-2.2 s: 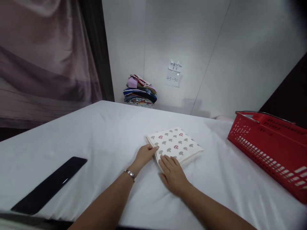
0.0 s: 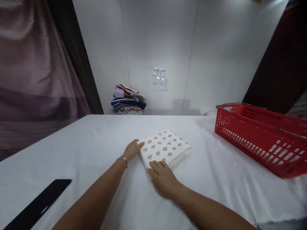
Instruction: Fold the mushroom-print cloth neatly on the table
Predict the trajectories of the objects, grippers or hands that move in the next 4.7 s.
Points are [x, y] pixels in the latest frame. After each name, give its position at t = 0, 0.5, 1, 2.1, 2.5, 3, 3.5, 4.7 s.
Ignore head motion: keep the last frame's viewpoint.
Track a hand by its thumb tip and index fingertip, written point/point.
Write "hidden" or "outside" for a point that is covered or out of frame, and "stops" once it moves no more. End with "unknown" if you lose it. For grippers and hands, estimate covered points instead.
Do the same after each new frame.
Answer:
white mushroom-print cloth: [164, 148] [157, 148] [154, 148] [154, 154] [154, 155] [154, 153] [157, 153] [160, 142]
left hand: [143, 142]/[140, 141] [134, 147]/[132, 146] [150, 154]/[148, 145] [150, 155]/[148, 145] [150, 155]/[148, 146] [150, 154]/[148, 146] [149, 154]/[148, 146] [165, 162]/[168, 159]
right hand: [153, 179]/[148, 170] [153, 182]/[146, 174] [152, 185]/[146, 176] [152, 136]/[154, 130] [153, 137]/[155, 131] [162, 141]/[164, 135] [168, 141]/[174, 137] [173, 163]/[174, 166]

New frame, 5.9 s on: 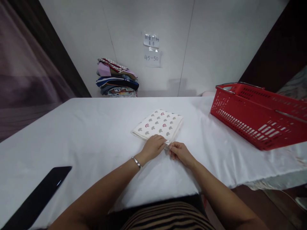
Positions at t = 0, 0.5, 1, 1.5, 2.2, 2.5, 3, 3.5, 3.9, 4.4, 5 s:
left hand: [164, 144]/[167, 144] [163, 140]/[165, 142] [166, 146]/[166, 146] [158, 145]/[161, 143] [145, 137]/[148, 137] [142, 135]/[145, 134] [137, 134]/[141, 133] [134, 133]/[137, 134] [157, 143]/[159, 134] [160, 151]/[162, 138] [151, 128]/[150, 121]
right hand: [169, 147]/[170, 150] [169, 146]/[171, 148] [170, 142]/[170, 147] [168, 144]/[171, 150] [167, 145]/[171, 150] [167, 145]/[171, 150] [167, 146]/[171, 151] [166, 146]/[170, 151] [166, 146]/[170, 151] [161, 138]/[160, 132] [153, 146]/[155, 134]

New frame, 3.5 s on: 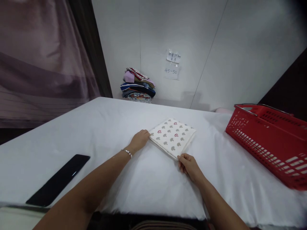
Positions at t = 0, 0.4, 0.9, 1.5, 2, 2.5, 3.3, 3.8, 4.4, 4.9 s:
white mushroom-print cloth: [171, 136] [171, 136] [169, 135] [172, 135] [172, 137] [170, 138] [174, 146] stops
left hand: [148, 137]/[150, 138] [169, 151]/[172, 142] [171, 160]/[174, 147] [164, 134]/[164, 128] [164, 135]/[162, 129] [160, 131]/[158, 130] [171, 133]/[168, 126] [171, 134]/[167, 127] [163, 141]/[157, 137] [164, 147]/[156, 138]
right hand: [178, 156]/[181, 163] [178, 156]/[181, 162] [176, 147]/[174, 141] [164, 154]/[167, 142] [179, 130]/[186, 127] [178, 130]/[185, 127] [180, 133]/[185, 129] [179, 134]/[184, 129] [188, 145]/[194, 138] [189, 157]/[198, 148]

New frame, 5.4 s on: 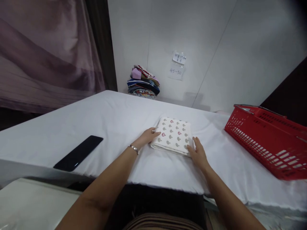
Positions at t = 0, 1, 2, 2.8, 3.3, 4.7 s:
left hand: [160, 134]/[156, 129] [162, 141]/[160, 135] [170, 143]/[168, 135] [163, 137]/[159, 131] [155, 121]/[154, 116] [164, 150]/[170, 140]

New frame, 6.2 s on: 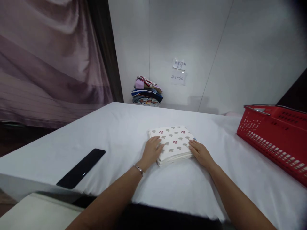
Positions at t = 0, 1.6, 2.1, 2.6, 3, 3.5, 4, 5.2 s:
left hand: [163, 145]/[163, 141] [155, 134]/[153, 139] [154, 130]/[152, 134] [154, 132]/[153, 137] [159, 145]/[158, 146] [159, 150]/[152, 145] [162, 152]/[157, 155] [158, 146]/[155, 155]

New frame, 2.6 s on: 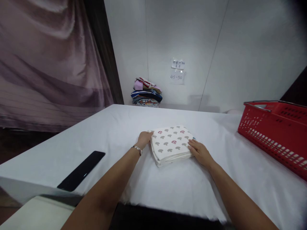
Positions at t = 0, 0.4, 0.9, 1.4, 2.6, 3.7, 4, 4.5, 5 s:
left hand: [153, 132]/[152, 138] [158, 145]/[157, 147] [158, 150]/[151, 146] [161, 153]/[157, 156] [157, 147]/[154, 156] [161, 142]/[159, 135] [161, 142]/[158, 136] [160, 142]/[159, 135] [159, 141]/[153, 133]
right hand: [189, 147]/[186, 143] [189, 147]/[186, 143] [189, 147]/[186, 143] [189, 147]/[186, 143] [189, 147]/[187, 143] [171, 135]/[172, 128] [171, 135]/[172, 130] [184, 133]/[188, 132] [188, 134]/[190, 138]

